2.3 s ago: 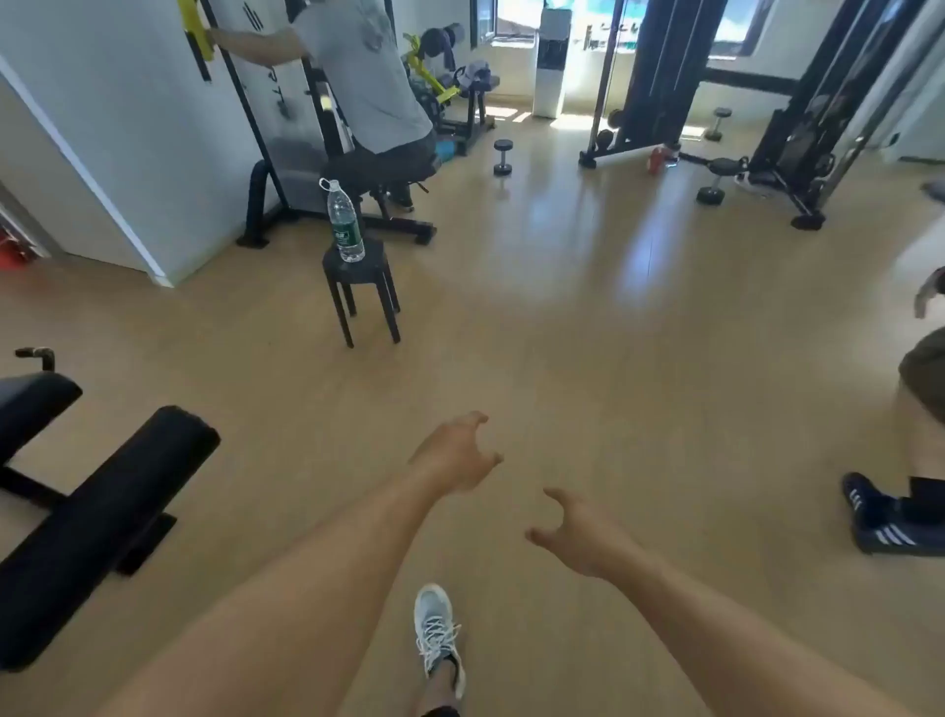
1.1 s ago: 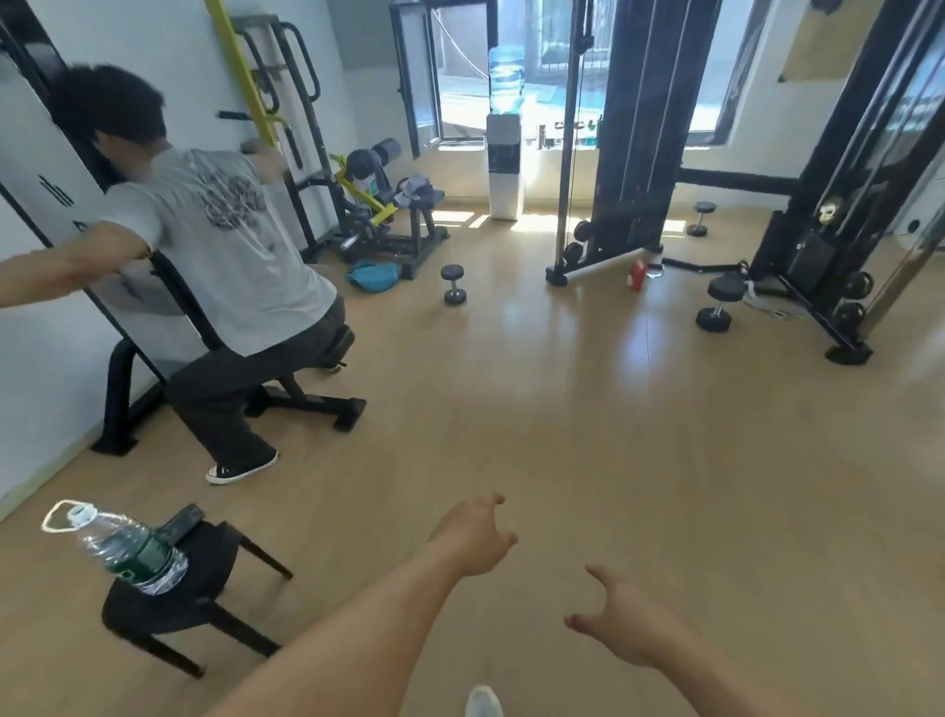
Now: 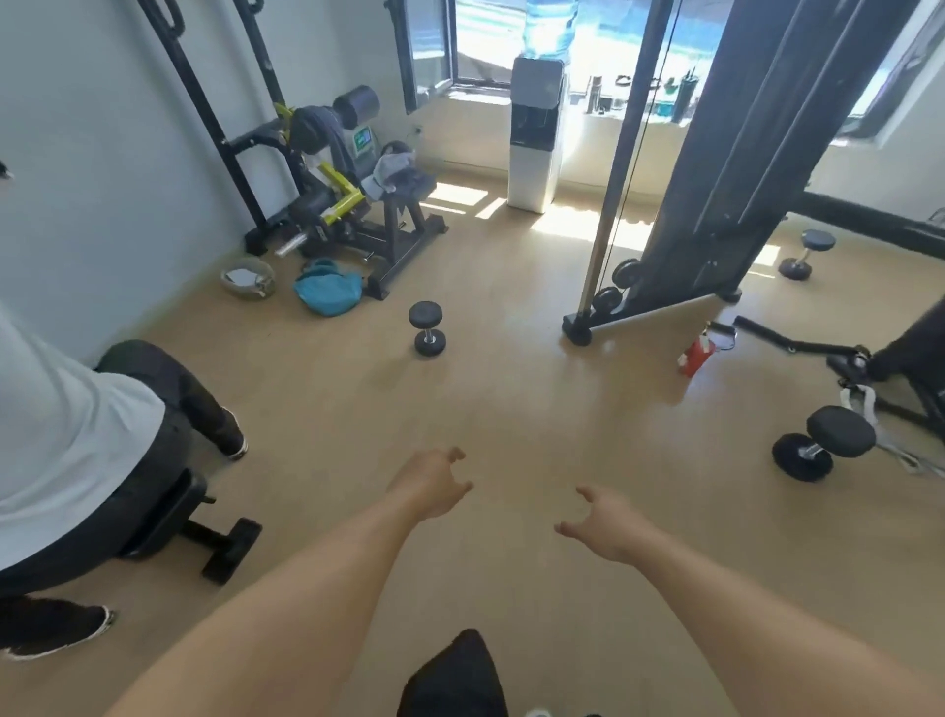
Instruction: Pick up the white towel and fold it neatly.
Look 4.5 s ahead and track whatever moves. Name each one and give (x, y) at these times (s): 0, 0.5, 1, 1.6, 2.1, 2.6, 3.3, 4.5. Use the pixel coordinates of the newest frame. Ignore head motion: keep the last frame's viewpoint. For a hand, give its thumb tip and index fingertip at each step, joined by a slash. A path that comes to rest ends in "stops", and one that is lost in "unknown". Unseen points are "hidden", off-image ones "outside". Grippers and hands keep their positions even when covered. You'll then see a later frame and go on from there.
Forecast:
left hand: (471, 482)/(458, 455) (472, 300)/(461, 295) (460, 214)/(461, 221) (426, 161)/(423, 178) (404, 133)/(403, 146) (395, 129)/(391, 138) (396, 171)/(384, 159) (398, 177)/(397, 181)
right hand: (553, 526)/(579, 488) (526, 308)/(540, 297) (517, 218)/(522, 223) (457, 165)/(458, 170) (428, 138)/(427, 147) (415, 131)/(417, 142) (398, 161)/(395, 155) (415, 161)/(414, 163)

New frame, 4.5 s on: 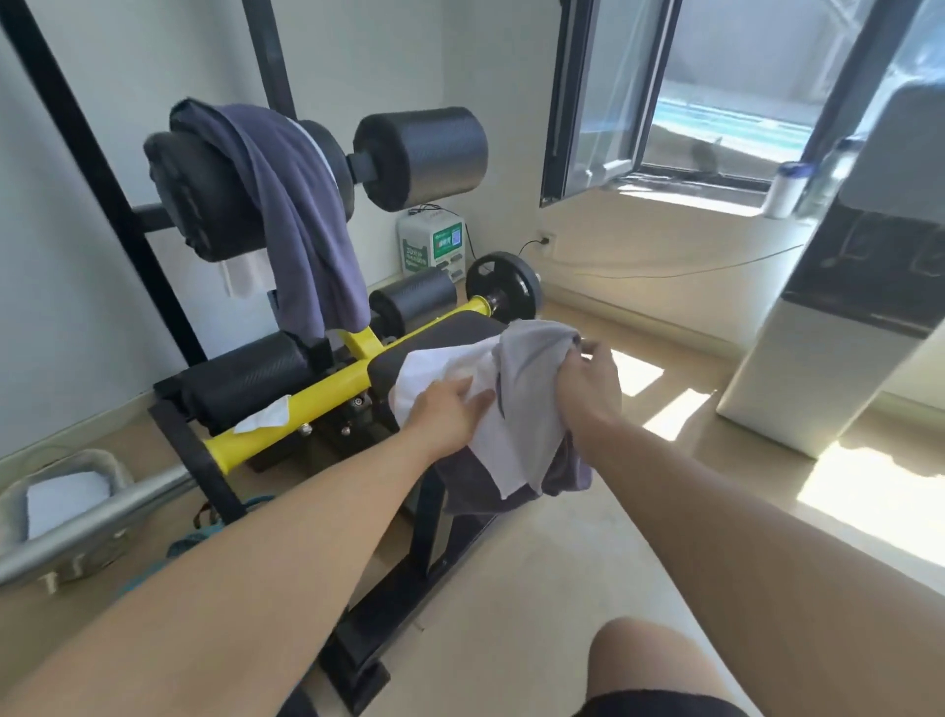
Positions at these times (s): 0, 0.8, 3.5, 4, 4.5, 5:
white towel: (436, 377) (407, 377) (377, 497) (462, 484) (431, 497) (446, 490)
light grey towel: (529, 392) (456, 370) (443, 347) stops
left hand: (490, 383)/(484, 384) (399, 328)/(415, 346) (352, 362)/(364, 415) (441, 454)/(450, 434) (406, 408)/(415, 403) (406, 421)/(387, 430)
right hand: (578, 344)/(570, 344) (468, 358)/(511, 300) (415, 399)/(425, 413) (437, 406)/(453, 408) (429, 427)/(449, 427) (452, 420)/(468, 424)

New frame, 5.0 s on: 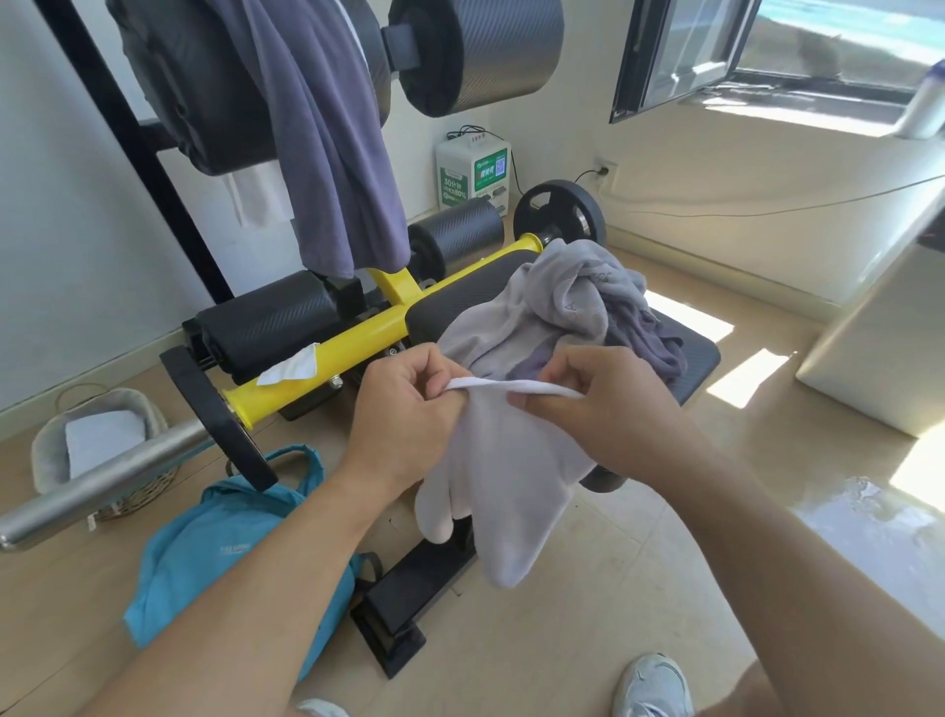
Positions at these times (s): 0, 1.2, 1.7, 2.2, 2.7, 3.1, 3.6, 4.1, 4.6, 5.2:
white towel: (502, 473) (471, 485) (482, 435) (445, 444) (435, 482) (440, 512) (442, 487) (475, 513) (464, 502) (447, 496)
left hand: (458, 390)/(435, 405) (458, 347)/(487, 391) (492, 375)/(475, 359) (452, 351)/(465, 339) (447, 376)/(463, 394) (431, 371)/(447, 388) (433, 366)/(441, 371) (432, 380)/(460, 394) (466, 437)/(472, 400) (428, 374)/(439, 373)
right hand: (518, 394)/(540, 401) (459, 417)/(477, 404) (496, 361)/(518, 328) (475, 388)/(467, 337) (434, 410)/(450, 405) (442, 401)/(464, 415) (423, 410)/(442, 421) (447, 391)/(461, 391) (449, 400)/(471, 401) (443, 396)/(461, 407)

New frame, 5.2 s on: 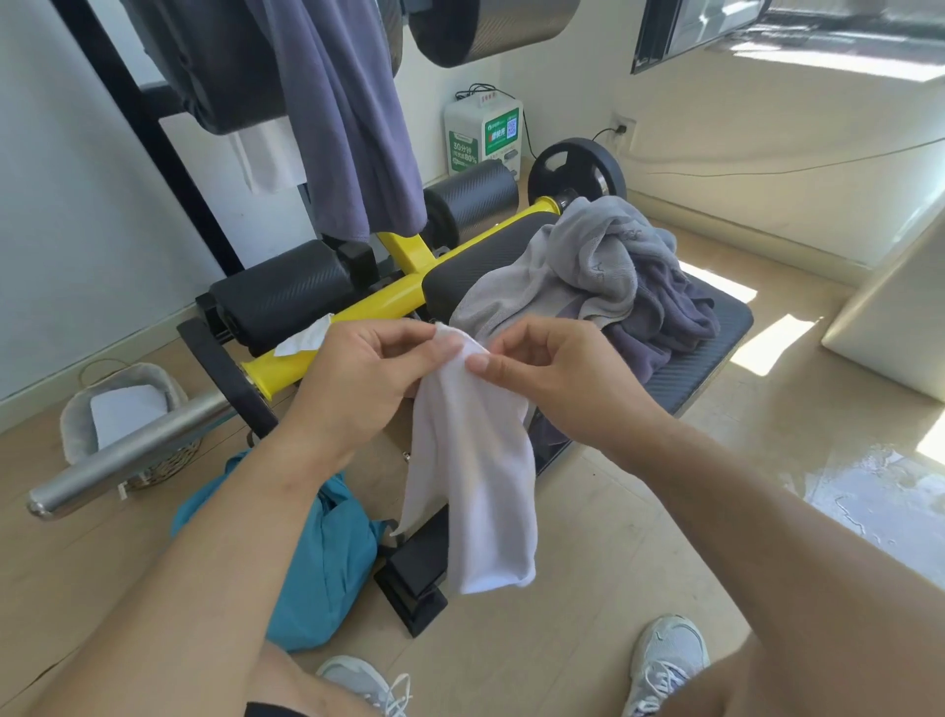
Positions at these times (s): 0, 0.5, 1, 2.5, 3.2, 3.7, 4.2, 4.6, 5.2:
white towel: (475, 461) (381, 425) (396, 425) (460, 439) (437, 458) (456, 551) (495, 440) (494, 461) (487, 472)
left hand: (453, 337)/(463, 337) (277, 289)/(288, 298) (410, 334)/(414, 348) (367, 317)/(370, 332) (373, 327)/(375, 344) (455, 353)/(452, 368) (458, 346)/(470, 353) (491, 388)/(472, 366) (469, 414)/(444, 395)
right hand: (470, 360)/(487, 372) (485, 454)/(503, 447) (428, 450)/(444, 363) (489, 369)/(519, 358) (465, 487)/(459, 463) (435, 510)/(449, 493) (475, 364)/(504, 365) (477, 366)/(508, 362) (497, 425)/(524, 401)

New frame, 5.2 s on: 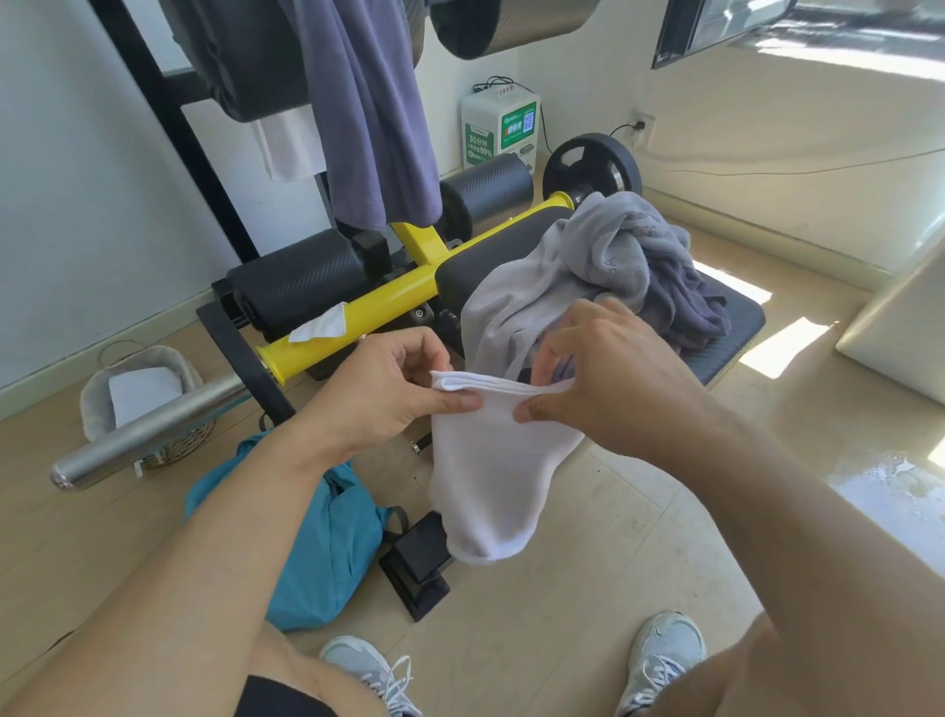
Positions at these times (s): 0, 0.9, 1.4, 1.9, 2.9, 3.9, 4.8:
white towel: (495, 458) (427, 417) (454, 466) (412, 436) (501, 464) (488, 472) (495, 459)
left hand: (479, 402)/(455, 382) (421, 389)/(440, 342) (412, 363)/(425, 362) (289, 346)/(306, 325) (520, 434)/(503, 427) (522, 428)/(514, 404) (498, 417)/(513, 323)
right hand: (506, 414)/(533, 391) (479, 481)/(475, 432) (447, 473)/(476, 441) (522, 475)/(512, 464) (529, 403)/(516, 386) (519, 385)/(511, 386) (515, 366)/(530, 393)

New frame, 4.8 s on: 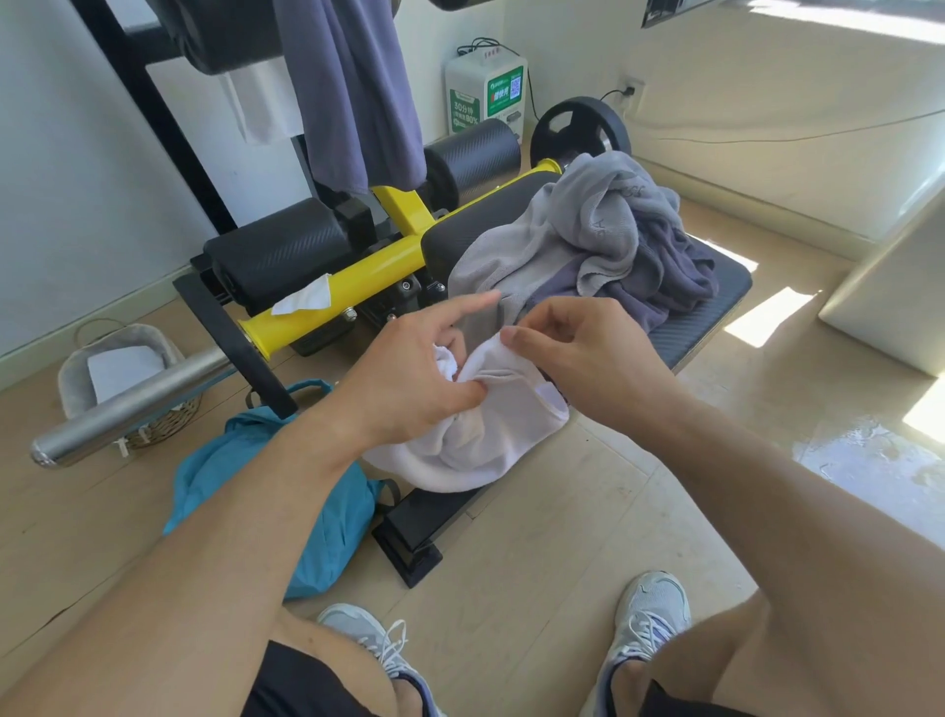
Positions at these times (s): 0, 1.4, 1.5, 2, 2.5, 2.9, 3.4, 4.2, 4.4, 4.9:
white towel: (484, 421) (479, 406) (481, 409) (484, 407) (487, 424) (498, 354) (528, 354) (496, 360) (484, 347) (489, 389)
left hand: (487, 381)/(501, 285) (480, 318)/(496, 338) (476, 317)/(494, 330) (489, 336)/(499, 326) (506, 349)/(522, 341) (401, 267)/(381, 339) (419, 357)/(423, 376) (412, 280)/(411, 317) (356, 299)/(359, 326) (449, 312)/(441, 331)
right hand: (503, 328)/(518, 355) (506, 337)/(510, 320) (508, 335)/(513, 325) (503, 356)/(524, 339) (513, 355)/(519, 329) (589, 253)/(585, 274) (662, 224)/(651, 252) (596, 246)/(600, 259) (622, 240)/(627, 254) (527, 284)/(540, 292)

